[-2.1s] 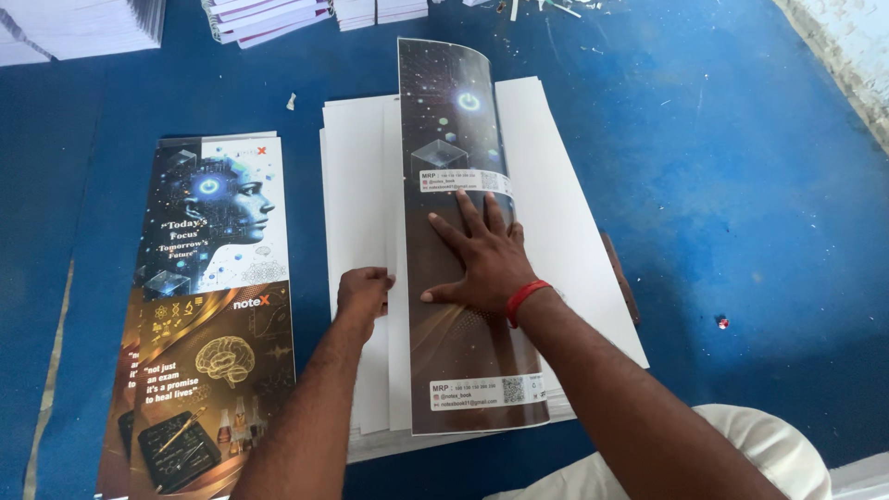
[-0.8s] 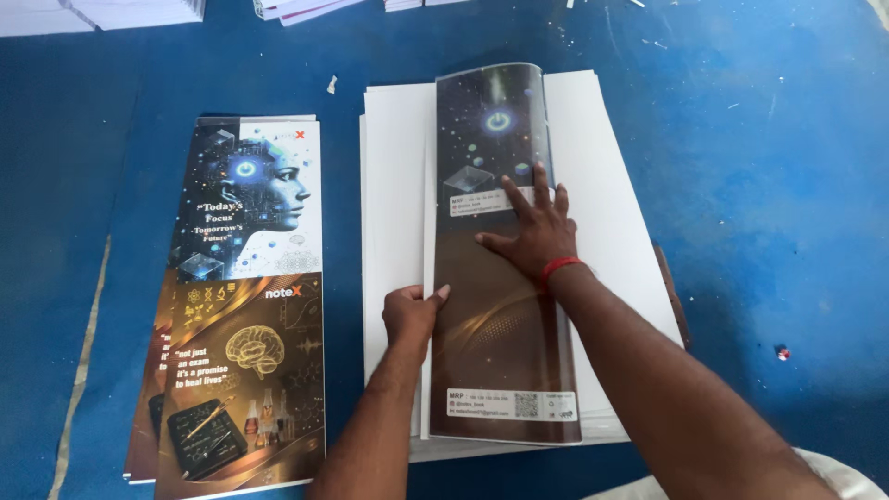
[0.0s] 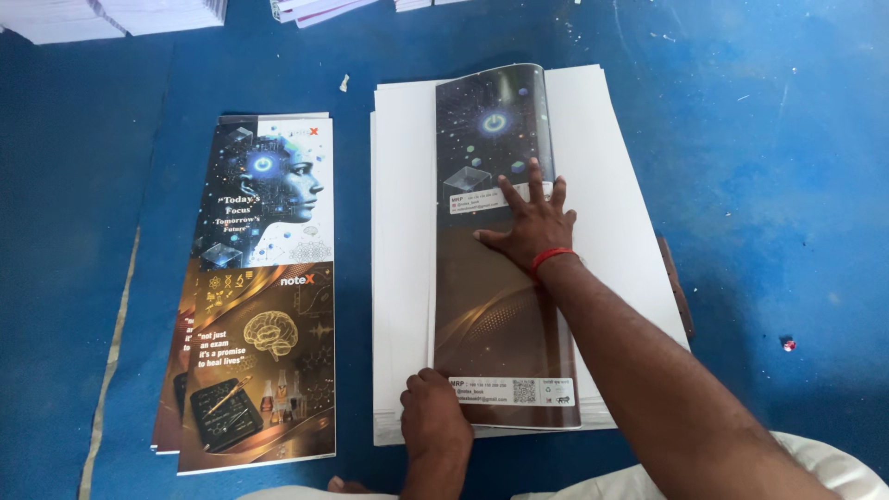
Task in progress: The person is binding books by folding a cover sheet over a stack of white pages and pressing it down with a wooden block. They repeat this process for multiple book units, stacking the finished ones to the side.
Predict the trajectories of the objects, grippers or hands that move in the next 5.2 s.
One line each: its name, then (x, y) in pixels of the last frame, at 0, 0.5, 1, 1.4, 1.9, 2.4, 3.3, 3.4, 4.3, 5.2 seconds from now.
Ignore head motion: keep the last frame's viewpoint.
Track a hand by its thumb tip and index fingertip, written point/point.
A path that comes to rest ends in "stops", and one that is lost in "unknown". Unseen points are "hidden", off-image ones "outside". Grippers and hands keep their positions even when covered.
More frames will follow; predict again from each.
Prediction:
left hand: (451, 416)/(432, 385) (446, 409)/(448, 411) (442, 406)/(443, 406) (434, 244)/(424, 228) (432, 236)/(426, 226) (432, 237)/(432, 230) (453, 237)/(442, 233) (450, 233)/(437, 234) (470, 240)/(463, 217) (487, 239)/(477, 209)
right hand: (477, 244)/(502, 179) (477, 245)/(500, 181) (477, 247)/(500, 182) (477, 248)/(501, 182) (477, 246)/(503, 185) (471, 251)/(503, 187) (471, 247)/(503, 185) (472, 247)/(505, 184) (493, 233)/(510, 188) (498, 233)/(514, 194)

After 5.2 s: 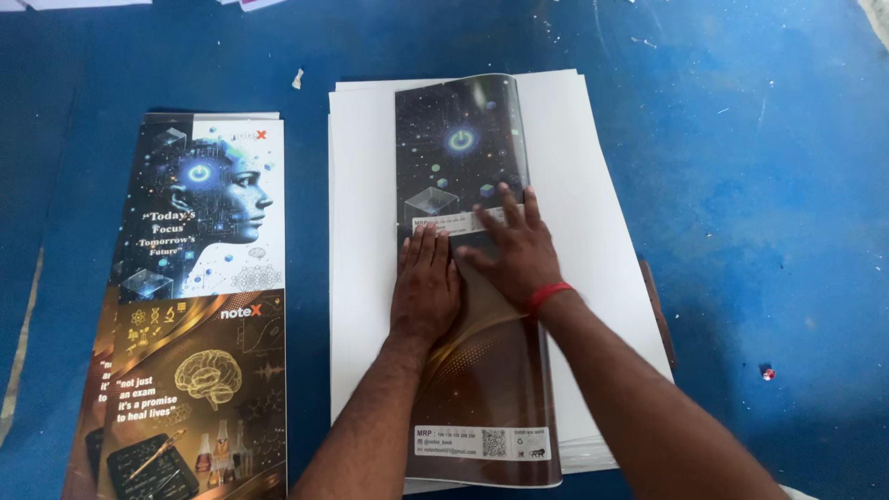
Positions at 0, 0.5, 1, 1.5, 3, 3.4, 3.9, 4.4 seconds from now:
glossy printed cover sheet: (468, 271) (471, 265) (472, 264) (474, 264) (471, 260) (470, 259) (473, 256) (473, 253)
brown wooden block: (657, 312) (657, 312) (658, 306) (604, 237) (515, 234) (512, 213) (507, 185) (501, 153)
right hand: (464, 256)/(481, 213) (657, 298)/(671, 287) (653, 301)/(659, 302) (611, 220)/(595, 229) (514, 247)/(510, 228) (516, 224)/(508, 208) (513, 199)/(505, 185) (506, 166)/(500, 152)

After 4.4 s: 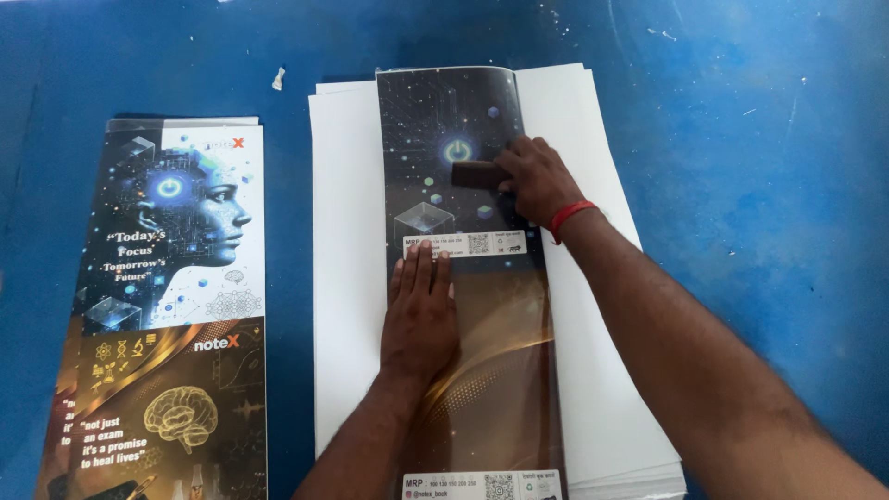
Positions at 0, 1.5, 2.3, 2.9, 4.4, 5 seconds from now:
glossy printed cover sheet: (469, 281) (467, 266) (465, 285) (463, 289) (464, 300) (466, 301)
brown wooden block: (501, 178) (496, 79) (525, 262) (530, 371) outside (556, 439)
right hand: (506, 183)/(500, 167) (497, 77)/(483, 77) (508, 275)/(518, 264) (533, 375)/(523, 363) outside/(535, 495) (550, 454)/(538, 431)

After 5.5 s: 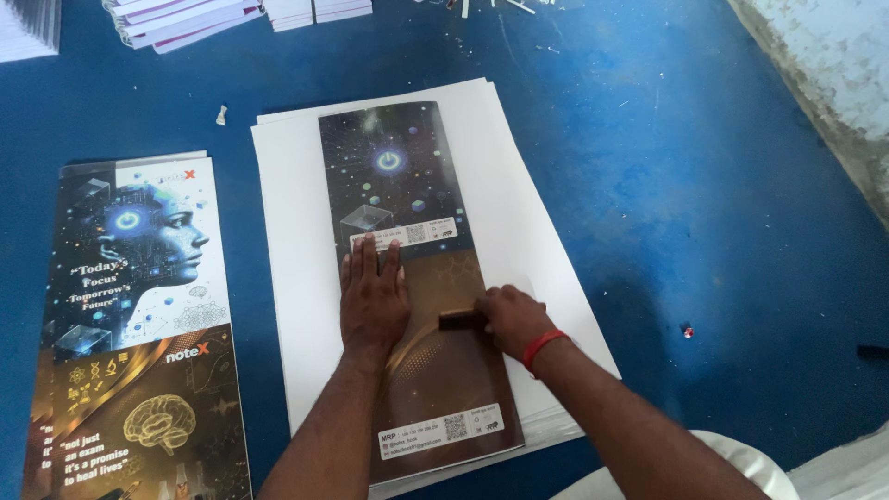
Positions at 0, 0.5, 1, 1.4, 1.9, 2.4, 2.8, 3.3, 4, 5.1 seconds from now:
glossy printed cover sheet: (413, 274) (411, 271) (410, 266) (411, 265) (410, 258) (409, 249) (408, 240) (407, 243) (414, 256) (409, 301)
brown wooden block: (490, 317) (481, 275) (475, 249) (471, 231) (464, 202) (460, 149) (460, 109) (483, 121) (561, 206) (570, 224)
left hand: (402, 272)/(393, 240) (401, 271)/(393, 238) (402, 271)/(394, 238) (402, 271)/(395, 237) (403, 268)/(394, 234) (402, 265)/(394, 231) (402, 261)/(394, 227) (402, 262)/(394, 228) (399, 266)/(391, 233) (448, 215)/(424, 245)
right hand: (491, 323)/(481, 311) (481, 283)/(471, 272) (474, 259)/(462, 245) (468, 243)/(464, 231) (463, 215)/(461, 202) (457, 160)/(459, 150) (455, 118)/(460, 106) (469, 128)/(488, 121) (547, 207)/(560, 204) (439, 255)/(433, 228)

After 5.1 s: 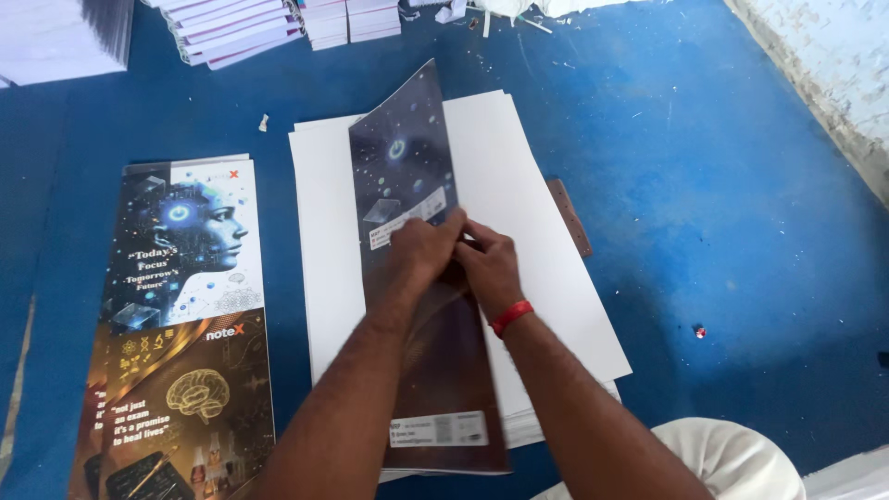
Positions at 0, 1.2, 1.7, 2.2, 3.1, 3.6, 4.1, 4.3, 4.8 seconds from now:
glossy printed cover sheet: (424, 278) (183, 325) stops
glossy printed cover sheet: (542, 264) (542, 264) (542, 264) (449, 269) (472, 267) (472, 266) (462, 254) stops
left hand: (461, 209)/(439, 239) (115, 320)/(63, 330) (224, 293)/(184, 294) (409, 316)/(355, 259) (388, 302)/(333, 273) (359, 283)/(345, 288) (375, 274)/(379, 276) (370, 265)/(377, 269) (373, 249)/(374, 261)
right hand: (452, 245)/(448, 222) (475, 367)/(469, 289) (473, 366)/(469, 290) (480, 323)/(490, 273) (586, 254)/(610, 237) (577, 214)/(584, 209) (420, 258)/(429, 179) (410, 269)/(424, 201) (410, 286)/(420, 219)

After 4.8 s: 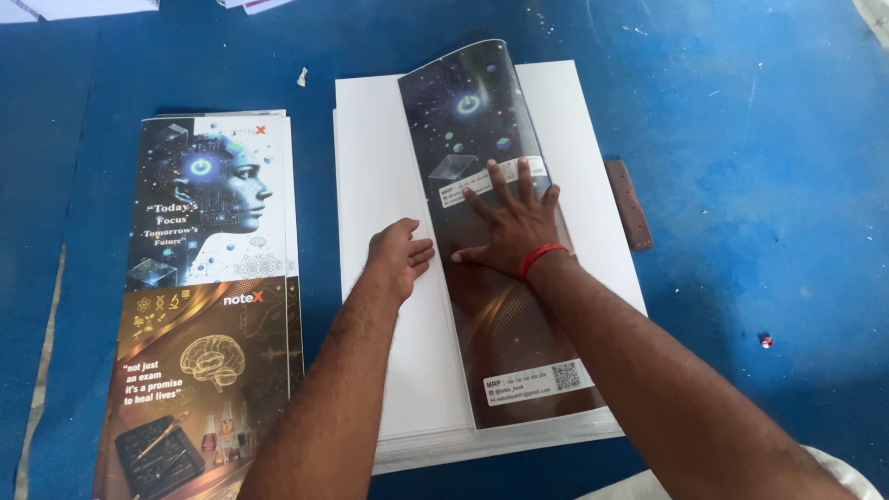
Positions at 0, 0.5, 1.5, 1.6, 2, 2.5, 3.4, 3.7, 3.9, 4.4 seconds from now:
glossy printed cover sheet: (503, 239) (500, 237) (496, 232) (498, 231) (497, 228) (493, 229) (481, 234) stops
left hand: (414, 221)/(410, 234) (415, 220)/(410, 235) (448, 213)/(446, 201) (466, 226)/(460, 206) (470, 235)/(467, 216) (473, 239)/(464, 217) (466, 248)/(456, 219) stops
right hand: (454, 265)/(469, 193) (451, 262)/(466, 193) (454, 254)/(463, 191) (463, 239)/(463, 189) (496, 238)/(531, 177) (496, 238)/(537, 172) (464, 211)/(478, 152) (463, 212)/(477, 155) (462, 214)/(476, 155) (470, 246)/(465, 198)

